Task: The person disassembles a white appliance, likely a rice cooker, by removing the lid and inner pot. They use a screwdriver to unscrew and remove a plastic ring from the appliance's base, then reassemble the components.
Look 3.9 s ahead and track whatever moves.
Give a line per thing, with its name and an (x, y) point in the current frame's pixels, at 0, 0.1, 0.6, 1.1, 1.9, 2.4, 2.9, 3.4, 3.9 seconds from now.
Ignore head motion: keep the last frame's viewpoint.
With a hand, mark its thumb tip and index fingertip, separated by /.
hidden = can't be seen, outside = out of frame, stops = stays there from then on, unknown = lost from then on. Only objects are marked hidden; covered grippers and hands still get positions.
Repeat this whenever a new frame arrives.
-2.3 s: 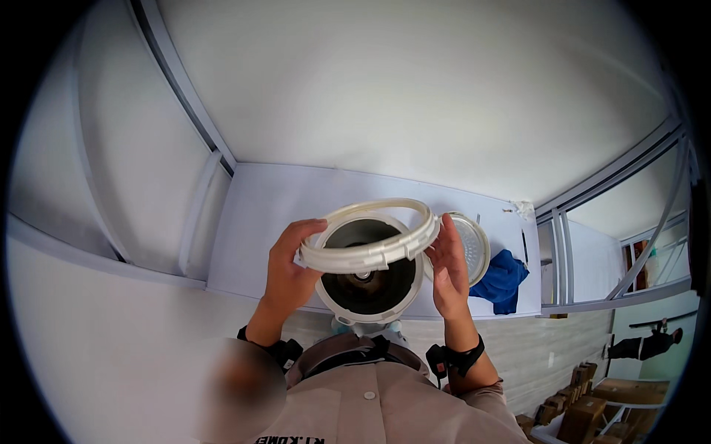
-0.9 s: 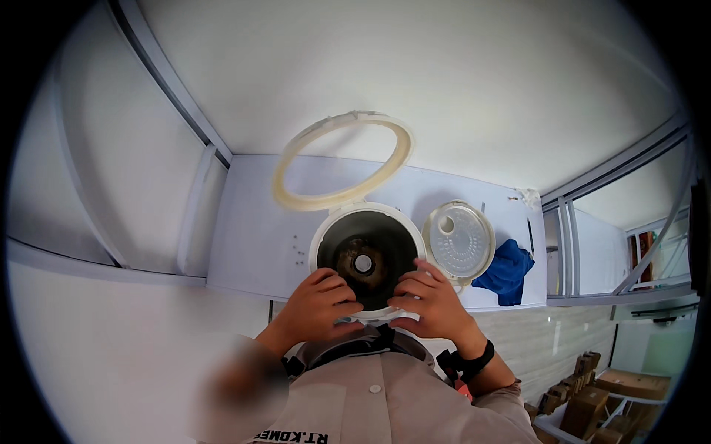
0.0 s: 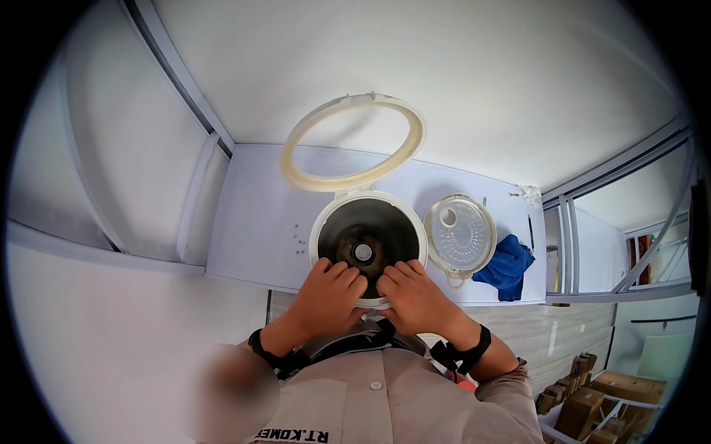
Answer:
white rice cooker with hinged lid ring: (368, 246) (367, 245) (367, 244) (367, 243) (367, 241) (369, 241) (367, 242) (392, 247) (403, 249)
screwdriver with long silver shaft: (485, 203) (485, 203) (485, 203) (485, 203) (485, 203) (485, 203) (485, 203) (485, 203) (481, 222)
left hand: (360, 309)/(355, 295) (361, 308)/(355, 294) (356, 310)/(352, 295) (347, 304)/(350, 293) (377, 310)/(377, 290) (398, 291)/(393, 279) (393, 285)/(391, 278) (411, 300)/(416, 294) (478, 294)/(482, 291)
right hand: (385, 313)/(385, 293) (384, 312)/(384, 292) (386, 310)/(390, 292) (391, 309)/(393, 288) (411, 292)/(421, 276) (467, 270)/(472, 270) (451, 241)/(454, 239) (476, 218)/(478, 216) (459, 227)/(455, 234)

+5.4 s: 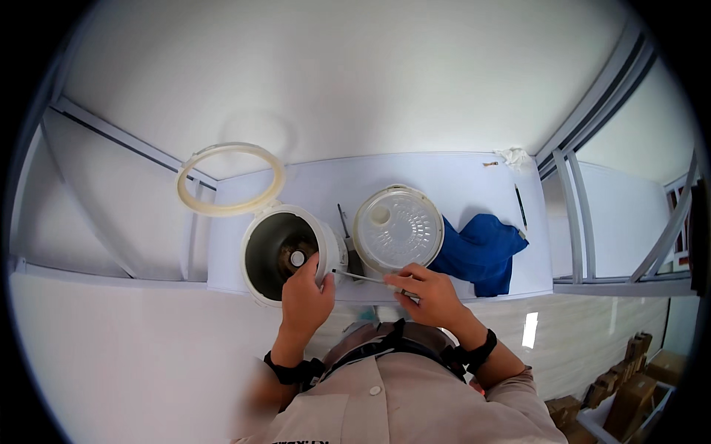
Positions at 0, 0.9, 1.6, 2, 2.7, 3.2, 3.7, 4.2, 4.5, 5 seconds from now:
screwdriver with long silver shaft: (380, 281) (365, 301) (361, 306) (357, 310) (353, 313) (353, 315) (353, 308) (361, 288) stops
left hand: (330, 276)/(321, 253) (321, 289)/(318, 271) (320, 288)/(315, 269) (321, 284)/(316, 263) (324, 282)/(323, 257) stops
right hand: (400, 296)/(388, 280) (378, 314)/(372, 304) (370, 319)/(366, 310) (366, 322)/(363, 312) (364, 329)/(359, 316) (365, 331)/(359, 317) (370, 323)/(363, 310) (383, 301)/(370, 291) (374, 307)/(365, 296) (378, 305)/(368, 294)

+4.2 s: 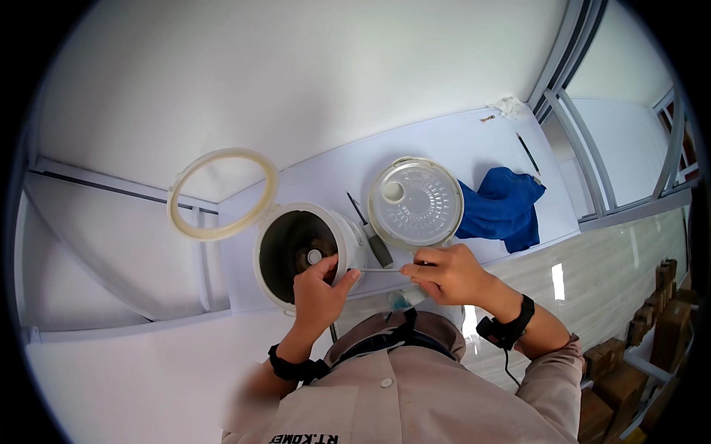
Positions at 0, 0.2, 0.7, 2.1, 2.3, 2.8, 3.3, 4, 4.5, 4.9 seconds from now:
screwdriver with long silver shaft: (396, 270) (393, 276) (395, 272) (393, 266) (390, 264) (386, 278) (386, 278) (380, 277) (381, 275) (379, 282)
left hand: (355, 273)/(343, 256) (353, 271)/(342, 250) (354, 272)/(342, 251) (348, 274)/(337, 259) (347, 275)/(337, 260) (342, 278)/(334, 261) (340, 275)/(332, 258) (335, 284)/(329, 261) stops
right hand: (419, 279)/(405, 271) (412, 288)/(400, 279) (416, 284)/(403, 275) (418, 273)/(403, 267) (416, 270)/(401, 263) (399, 288)/(389, 280) (401, 287)/(391, 278) (403, 287)/(390, 280) (399, 284)/(388, 277) (392, 292)/(383, 283)

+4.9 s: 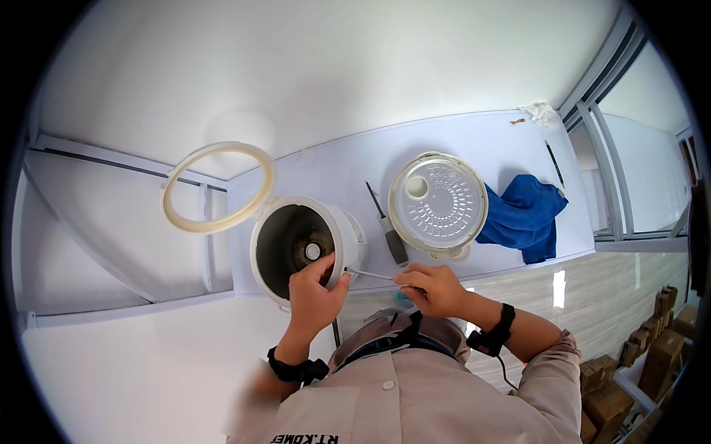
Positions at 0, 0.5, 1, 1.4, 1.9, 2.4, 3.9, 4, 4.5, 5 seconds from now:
screwdriver with long silver shaft: (392, 280) (394, 275) (385, 279) (386, 282) (387, 284) (388, 284) (375, 287) (375, 287) (367, 294) (367, 292)
right hand: (404, 291)/(396, 281) (406, 284)/(390, 266) (405, 292)/(374, 276) (401, 296)/(375, 278) (400, 299)/(374, 281) (397, 292)/(375, 278) (390, 306)/(374, 285) (390, 307)/(373, 285) (381, 323)/(376, 303) (386, 321)/(369, 288)

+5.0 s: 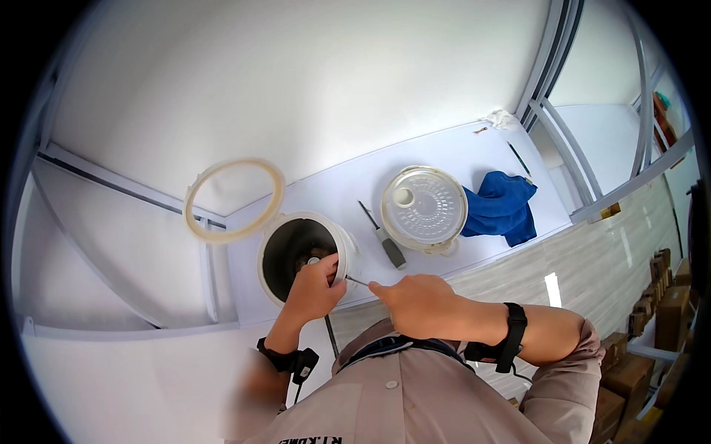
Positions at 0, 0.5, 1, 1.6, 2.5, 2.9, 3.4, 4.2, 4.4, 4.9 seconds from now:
screwdriver with long silver shaft: (375, 289) (381, 292) (371, 287) (374, 289) (375, 290) (372, 269) (381, 291) (380, 294) (380, 296) (382, 287)
left hand: (340, 283)/(345, 257) (342, 285)/(341, 257) (341, 283)/(342, 259) (334, 286)/(334, 275) (333, 284)/(324, 273) (344, 290)/(336, 274) (340, 293)/(341, 269) (337, 300)/(342, 273) (334, 302)/(342, 272) (337, 299)/(332, 259)
right hand: (397, 311)/(376, 286) (397, 306)/(374, 287) (391, 311)/(368, 286) (399, 313)/(370, 286) (395, 313)/(373, 288) (392, 304)/(374, 271) (408, 318)/(383, 291) (407, 310)/(381, 294) (407, 309)/(382, 296) (401, 299)/(382, 289)

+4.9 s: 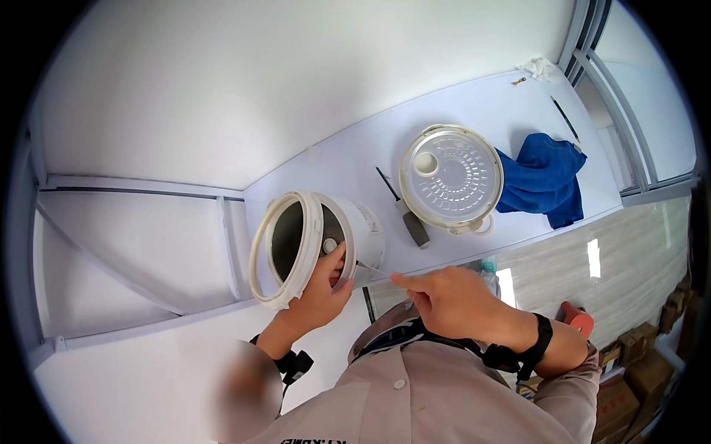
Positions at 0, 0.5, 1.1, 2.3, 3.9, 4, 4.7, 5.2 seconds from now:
screwdriver with long silver shaft: (396, 277) (396, 274) (393, 274) (380, 277) (384, 277) (383, 277) stops
left hand: (349, 284)/(344, 239) (346, 281)/(352, 244) (344, 284)/(352, 245) (328, 274)/(321, 252) (345, 271)/(337, 240) (347, 271)/(337, 241) (352, 265)/(340, 258) (350, 263)/(339, 256)
right hand: (415, 292)/(395, 280) (417, 291)/(394, 277) (407, 289)/(384, 271) (404, 289)/(373, 274) (399, 290)/(375, 275) (398, 290)/(374, 274) (396, 289)/(370, 272) (391, 288)/(367, 270)

